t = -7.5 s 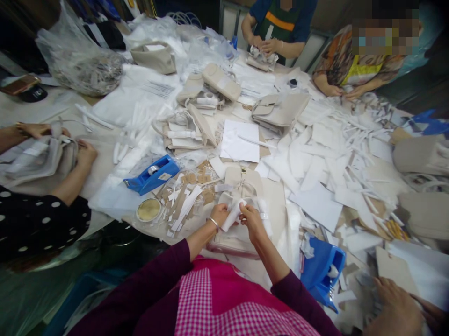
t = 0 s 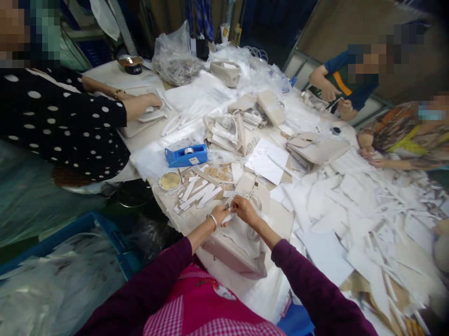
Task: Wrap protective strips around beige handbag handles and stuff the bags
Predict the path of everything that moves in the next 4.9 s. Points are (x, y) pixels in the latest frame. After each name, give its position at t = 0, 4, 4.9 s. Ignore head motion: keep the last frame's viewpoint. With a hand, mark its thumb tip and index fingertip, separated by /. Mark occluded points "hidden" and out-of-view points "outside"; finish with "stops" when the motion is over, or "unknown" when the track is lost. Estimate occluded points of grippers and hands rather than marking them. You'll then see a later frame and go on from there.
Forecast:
white protective strip: (229, 211) (235, 207) (238, 208)
left hand: (235, 210)/(232, 215) (234, 214)/(234, 200) (233, 213)/(232, 209)

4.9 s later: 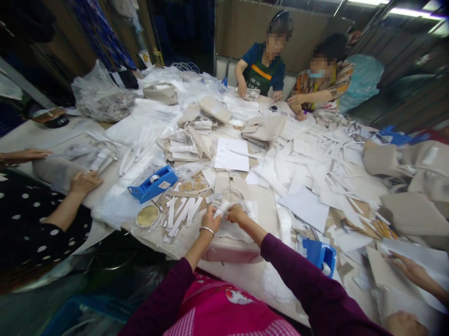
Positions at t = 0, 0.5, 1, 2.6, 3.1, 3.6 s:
beige handbag with wrapped handles: (233, 233) (231, 233) (230, 234) (240, 235) (272, 222) (248, 244)
left hand: (219, 215)/(217, 212) (221, 214)/(216, 212) (222, 214)/(217, 211) (237, 223)/(239, 219) unknown

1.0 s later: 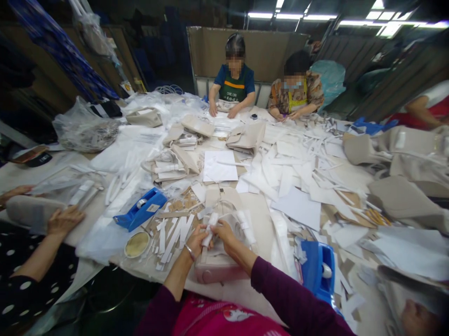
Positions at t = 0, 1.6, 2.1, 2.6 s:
beige handbag with wrapped handles: (223, 252) (234, 251) (255, 235) (239, 261)
left hand: (212, 231)/(207, 229) (230, 238)/(232, 233) unknown

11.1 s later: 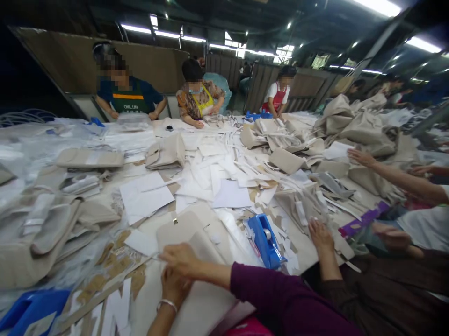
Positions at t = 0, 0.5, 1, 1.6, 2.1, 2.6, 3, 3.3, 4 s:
beige flap handbag: (193, 280) (201, 277) (203, 276) (201, 273) (202, 275) (202, 276) (203, 277) (204, 277) (199, 285)
thin white protective sheet: (232, 194) (232, 194) (232, 192) (229, 190) (226, 191) (226, 191) (226, 191) (229, 189) (213, 191)
right hand: (163, 258)/(165, 256) (232, 205)/(228, 205) (232, 199)/(229, 199) (230, 205)/(230, 203) (229, 203)/(230, 201) (230, 200)/(232, 203) (230, 198)/(228, 198) (230, 192)/(224, 190) (220, 195)/(220, 195)

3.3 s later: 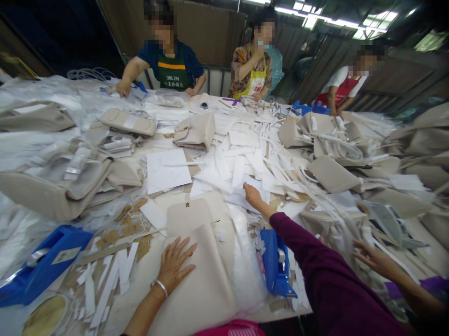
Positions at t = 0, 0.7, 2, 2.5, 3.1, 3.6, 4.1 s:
beige flap handbag: (200, 273) (193, 279) (181, 282) (185, 284) (190, 283) stops
thin white protective sheet: (249, 189) (232, 188) (181, 257) (178, 261) (184, 258) (191, 256) (192, 257)
left hand: (191, 264)/(194, 246) (193, 268)/(195, 247) (165, 250)/(163, 235) (165, 253)/(162, 237) (180, 244)/(189, 234) (187, 241)/(183, 237) (186, 237)/(182, 237)
right hand: (249, 192)/(244, 187) (239, 196)/(239, 196) (193, 295)/(194, 285) (187, 257)/(181, 243) (185, 261)/(180, 245) (194, 241)/(198, 233) (193, 240)/(199, 232)

